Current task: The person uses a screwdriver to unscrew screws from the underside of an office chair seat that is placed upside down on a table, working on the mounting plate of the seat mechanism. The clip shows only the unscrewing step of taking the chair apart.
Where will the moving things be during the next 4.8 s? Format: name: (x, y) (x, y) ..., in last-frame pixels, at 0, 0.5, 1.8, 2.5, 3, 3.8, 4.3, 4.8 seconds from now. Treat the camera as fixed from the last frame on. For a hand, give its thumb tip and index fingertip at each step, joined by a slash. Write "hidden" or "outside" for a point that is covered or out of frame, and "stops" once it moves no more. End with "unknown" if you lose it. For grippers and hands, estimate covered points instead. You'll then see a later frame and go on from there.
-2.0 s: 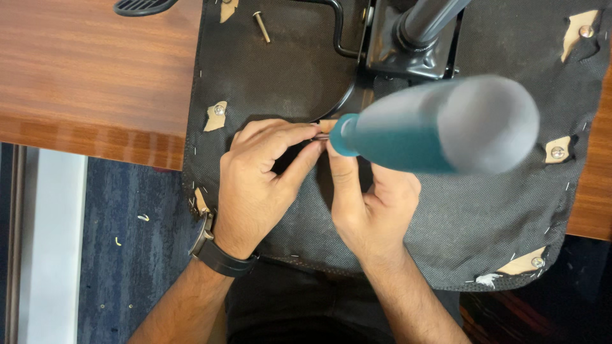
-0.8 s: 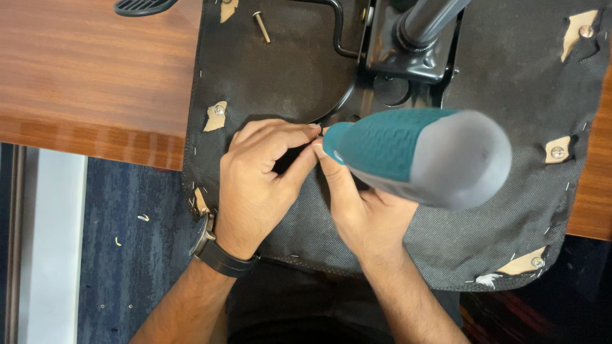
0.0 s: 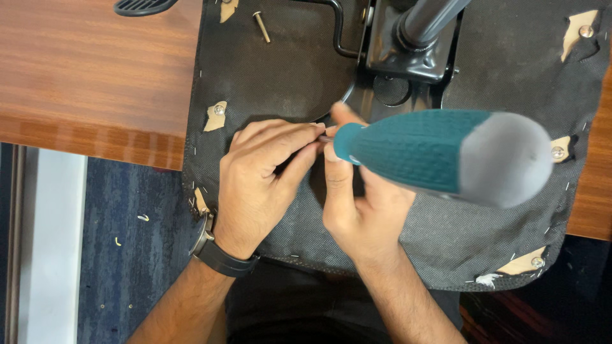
teal and grey screwdriver: (435, 153) (412, 161) (430, 163) (421, 145) (426, 180) (435, 146) (307, 225) (410, 167)
right hand: (329, 146)/(329, 132) (325, 152)/(331, 138) (331, 147)/(328, 135) (318, 151)/(319, 135) (323, 151)/(330, 142) (328, 148)/(325, 144) (300, 170)/(320, 146) (325, 150)/(319, 132)

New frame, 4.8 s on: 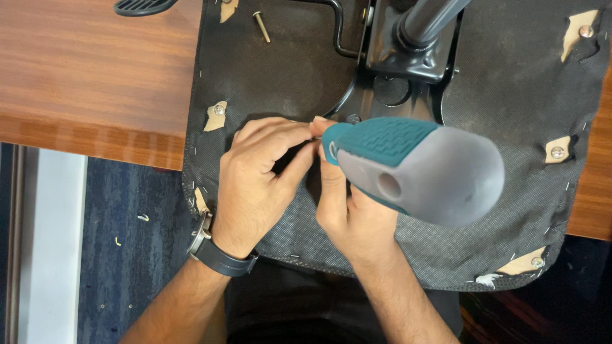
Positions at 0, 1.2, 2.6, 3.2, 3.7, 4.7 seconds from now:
teal and grey screwdriver: (409, 166) (439, 187) (421, 183) (424, 184) (432, 148) (238, 161)
left hand: (315, 147)/(315, 131) (322, 149)/(320, 130) (317, 147)/(313, 135) (321, 150)/(310, 137) (318, 147)/(314, 132) (304, 152)/(305, 136)
right hand: (324, 149)/(319, 131) (320, 148)/(334, 142) (323, 150)/(325, 133) (320, 153)/(327, 139) (331, 144)/(328, 130) (305, 147)/(302, 133)

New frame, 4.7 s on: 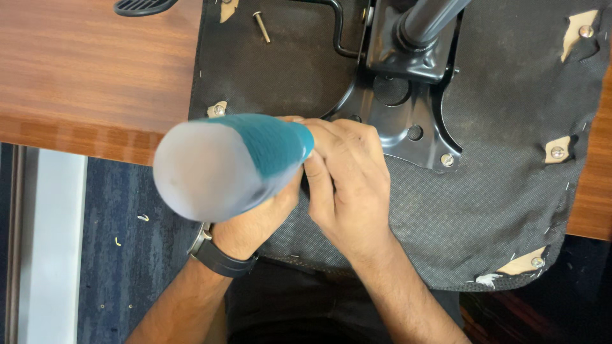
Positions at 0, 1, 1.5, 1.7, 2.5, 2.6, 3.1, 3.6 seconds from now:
teal and grey screwdriver: (237, 161) (260, 141) (359, 146) (362, 183) (275, 151) (286, 114) (336, 182) (323, 182)
left hand: (303, 151)/(304, 135) (305, 156)/(300, 145) (318, 148)/(314, 130) (310, 156)/(313, 134) (314, 172)/(308, 149) (310, 166)/(303, 145) (310, 156)/(311, 134) (315, 165)/(314, 140)
right hand: (304, 147)/(301, 132) (297, 150)/(303, 131) (299, 145)/(308, 136) (294, 156)/(302, 142) (306, 147)/(309, 130) (308, 145)/(316, 131) (298, 176)/(306, 138) (294, 183)/(313, 145)

